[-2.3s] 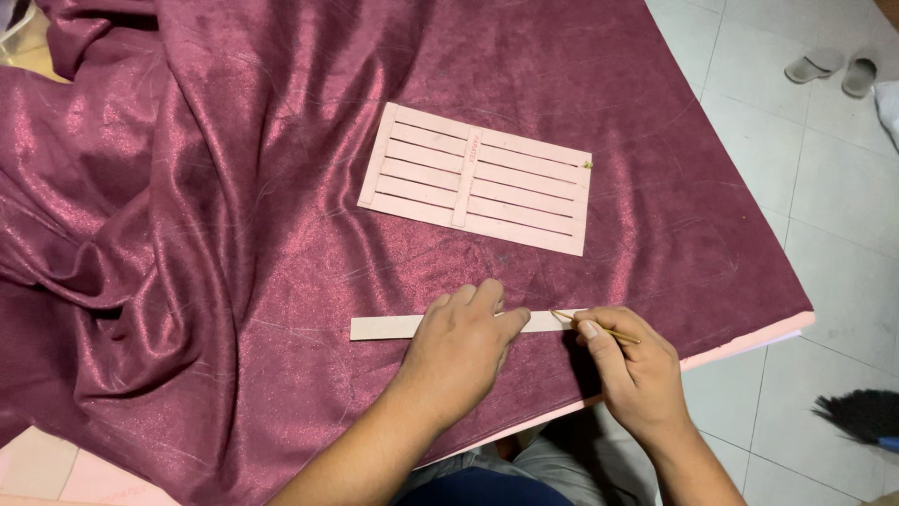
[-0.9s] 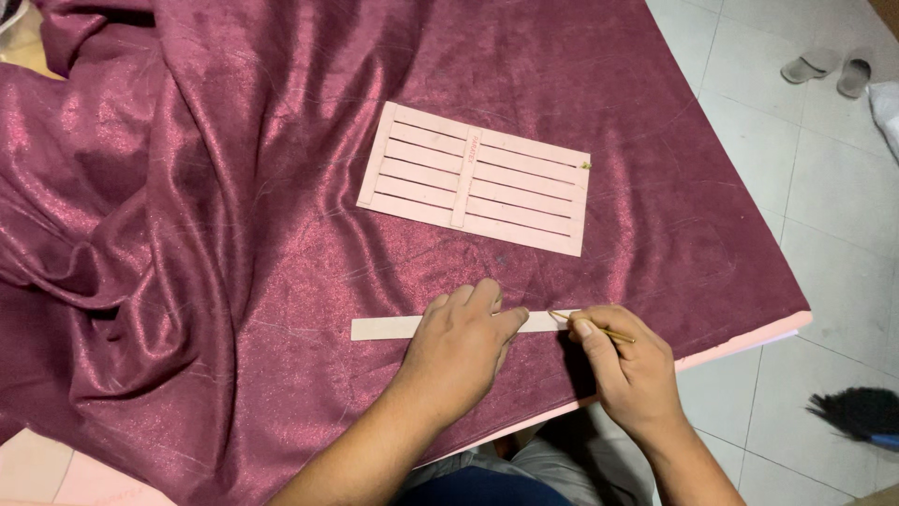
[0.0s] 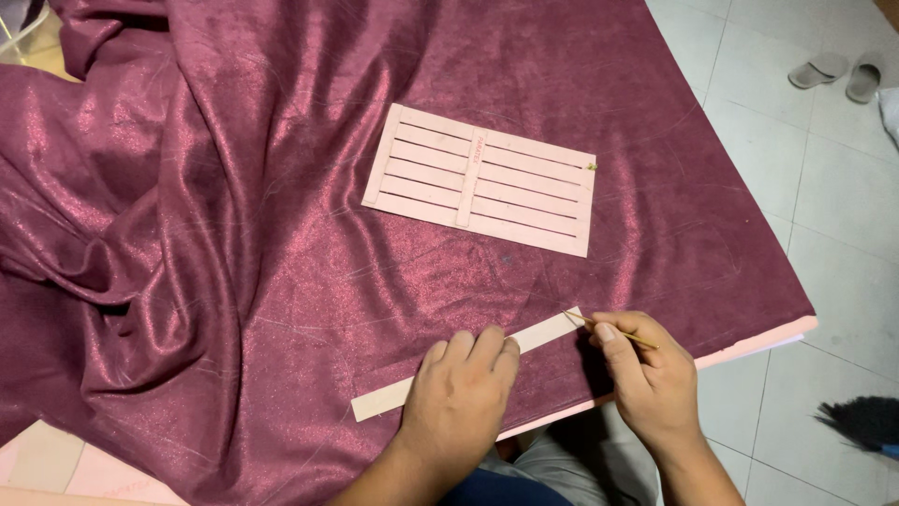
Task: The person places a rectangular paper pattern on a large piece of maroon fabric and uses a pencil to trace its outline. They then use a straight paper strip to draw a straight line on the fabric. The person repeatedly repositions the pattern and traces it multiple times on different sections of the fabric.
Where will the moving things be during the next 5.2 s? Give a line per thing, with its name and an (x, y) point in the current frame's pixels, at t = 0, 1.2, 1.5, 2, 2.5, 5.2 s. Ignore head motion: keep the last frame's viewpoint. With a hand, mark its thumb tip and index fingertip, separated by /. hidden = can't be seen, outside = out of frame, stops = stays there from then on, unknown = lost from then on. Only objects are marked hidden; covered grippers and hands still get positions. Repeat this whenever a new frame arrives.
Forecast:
long narrow paper strip: (468, 364) (464, 356) (464, 369) (472, 430) outside (746, 138)
thin gold marking pen: (612, 330) (581, 337) (632, 347) (613, 433) (810, 385) hidden
left hand: (502, 381)/(510, 344) (492, 372)/(510, 338) (500, 388)/(513, 357) (505, 465)/(506, 416) (339, 458)/(332, 422) unknown
right hand: (606, 330)/(596, 320) (569, 335)/(560, 327) (623, 336)/(602, 336) (584, 435)/(579, 424) (774, 360)/(767, 348) (727, 205)/(745, 218)

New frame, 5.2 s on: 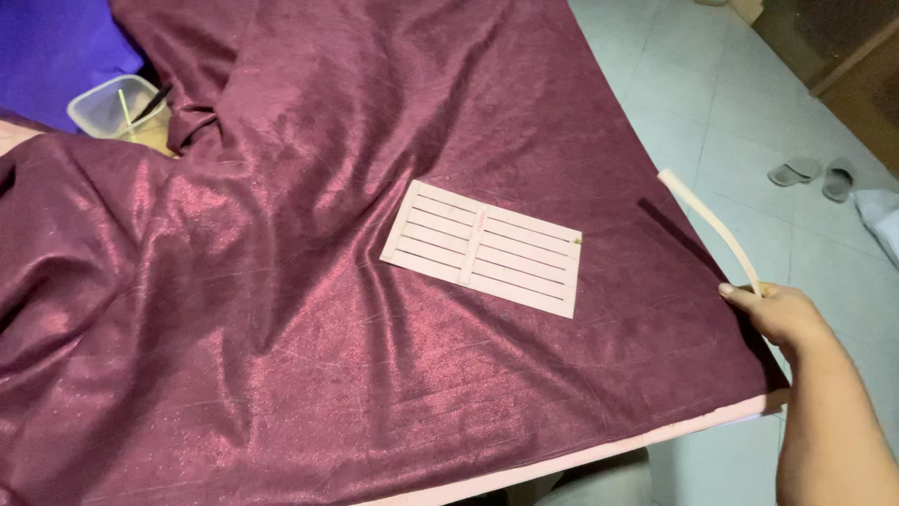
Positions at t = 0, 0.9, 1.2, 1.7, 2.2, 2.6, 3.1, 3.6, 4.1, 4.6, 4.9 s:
pink slotted paper pattern: (485, 249) (485, 249) (485, 249) (485, 249) (485, 249) (485, 249) (485, 249) (485, 249) (543, 237) (555, 222) (724, 210)
long narrow paper strip: (716, 225) hidden hidden (555, 365) (555, 353) (496, 373) (385, 422) stops
large shiny maroon fabric: hidden (407, 273) (401, 266) (402, 250) (398, 242) (384, 196) stops
right hand: (707, 281)/(726, 295) (662, 301)/(673, 298) (602, 309)/(614, 301) (555, 335)/(566, 320) (544, 352)/(554, 330) (541, 388)/(542, 347) (646, 298)/(675, 280) (588, 280)/(636, 267) (582, 282)/(611, 250) (573, 284)/(588, 223) (701, 307)/(694, 311)

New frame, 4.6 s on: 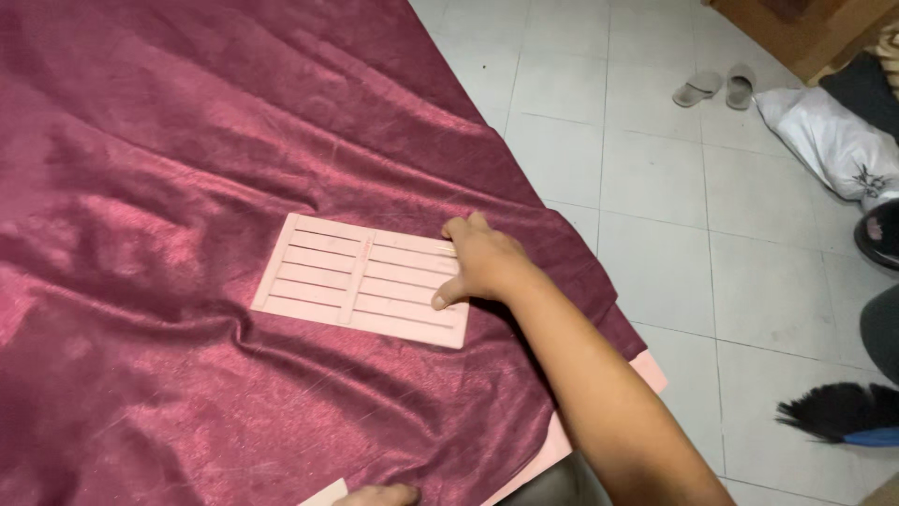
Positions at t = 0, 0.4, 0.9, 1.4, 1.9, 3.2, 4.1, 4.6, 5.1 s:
pink slotted paper pattern: (362, 280) (499, 252) (758, 304) (755, 130) (702, 3) (211, 71) (17, 79) (67, 123) outside
thin gold marking pen: hidden hidden hidden hidden (799, 7) hidden hidden hidden outside
large shiny maroon fabric: (239, 253) (239, 253) (239, 253) (239, 253) (239, 253) (262, 284) (262, 259) (251, 268) (192, 289)
left hand: (438, 489)/(438, 465) (562, 484)/(575, 447) (559, 383)/(558, 363) (587, 368)/(560, 358) (580, 123)/(575, 141) (369, 45)/(377, 43) outside/(334, 6) outside/(351, 9) outside
right hand: (443, 309)/(451, 233) (563, 310)/(563, 311) (845, 363)/(826, 370) (837, 161)/(817, 168) (744, 20)/(719, 34) (188, 0)/(190, 13) (42, 1)/(50, 13) (6, 33)/(26, 45) outside

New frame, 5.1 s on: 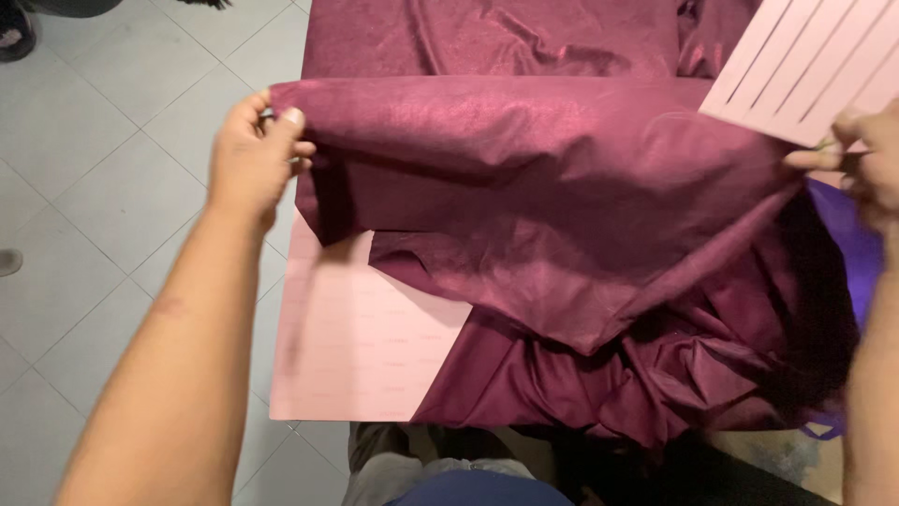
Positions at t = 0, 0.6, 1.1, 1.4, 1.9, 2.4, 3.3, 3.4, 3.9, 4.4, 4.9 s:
pink slotted paper pattern: (815, 56) (588, 332) (643, 340) (651, 299) (812, 155) (764, 102) (575, 183) stops
thin gold marking pen: (823, 143) hidden hidden hidden hidden hidden hidden hidden (643, 250) (785, 317) (621, 308)
large shiny maroon fabric: (562, 211) (562, 205) (562, 206) (568, 197) (565, 200) (573, 214) (629, 175) (626, 176) (602, 152) (583, 183) (575, 199)
left hand: (304, 112)/(284, 95) (494, 355)/(475, 345) (381, 254)/(385, 259) (399, 293)/(411, 297) (352, 289)/(357, 286) (348, 307)/(356, 302) (312, 316)/(319, 314) (322, 319)/(330, 316) (310, 311)/(316, 319) (358, 339)/(356, 340) (369, 349)/(344, 342)
right hand: (805, 134)/(797, 127) (564, 404)/(565, 396) (632, 393)/(639, 385) (657, 367)/(663, 363) (829, 268)/(853, 272) (645, 238)/(654, 231) unknown

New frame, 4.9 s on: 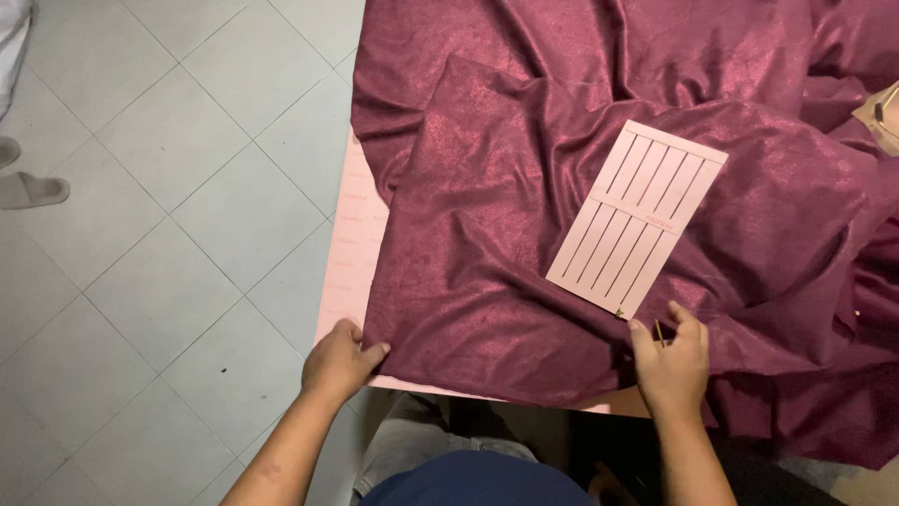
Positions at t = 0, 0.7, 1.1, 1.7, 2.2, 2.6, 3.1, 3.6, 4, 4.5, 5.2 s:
pink slotted paper pattern: (636, 219) (701, 259) (574, 229) (456, 307) (456, 307) (456, 307) (456, 307) (507, 314) (467, 334) (520, 358) (564, 385)
thin gold marking pen: (659, 335) hidden hidden (573, 180) (535, 76) (546, 232) (645, 370) (591, 355) hidden hidden hidden
large shiny maroon fabric: (625, 211) (619, 212) (611, 213) (594, 198) (564, 140) (567, 132) (604, 182) (598, 214) stops
left hand: (387, 346)/(362, 335) (403, 189)/(379, 171) (385, 242)/(363, 228) (359, 304)/(345, 285) (375, 295)/(363, 277) (374, 230)/(365, 215) (388, 135)/(368, 127) (423, 303)/(400, 284) (372, 316)/(349, 288) (422, 302)/(428, 268) (403, 236)/(391, 202)
right hand: (634, 319)/(676, 298) (695, 332)/(692, 336) (600, 324)/(601, 322) (548, 197)/(578, 151) (526, 73)/(534, 68) (526, 254)/(549, 236) (633, 377)/(640, 357) (562, 354)/(603, 333) (550, 358)/(549, 362) (606, 375)/(606, 378) (650, 402)/(643, 401)

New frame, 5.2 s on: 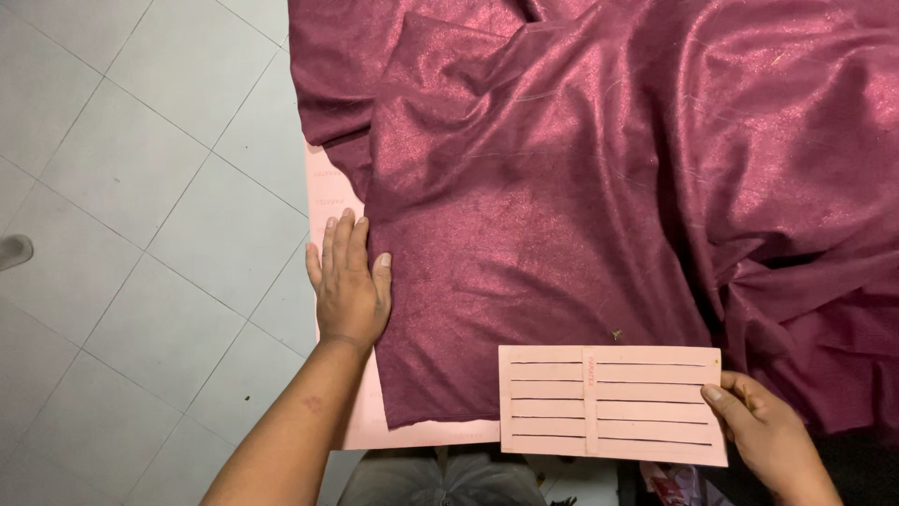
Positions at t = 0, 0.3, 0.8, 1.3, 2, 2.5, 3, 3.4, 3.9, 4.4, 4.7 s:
pink slotted paper pattern: (612, 403) (595, 413) (581, 403) (580, 410) (488, 378) (487, 370) (487, 366) stops
left hand: (387, 254)/(363, 214) (383, 314)/(357, 281) (406, 395)/(389, 360) (401, 382)/(380, 348) (383, 393)/(380, 360) (380, 395)/(377, 361) (373, 391)/(380, 363) (377, 391)/(385, 356) (375, 389)/(386, 356) (369, 396)/(386, 355) (369, 395)/(384, 354)
right hand: (708, 386)/(698, 381) (696, 403)/(687, 391) (669, 397)/(674, 384) (673, 398)/(676, 385) (588, 362)/(595, 355) (600, 384)/(602, 366) (600, 400)/(593, 375) (591, 400)/(594, 372) stops

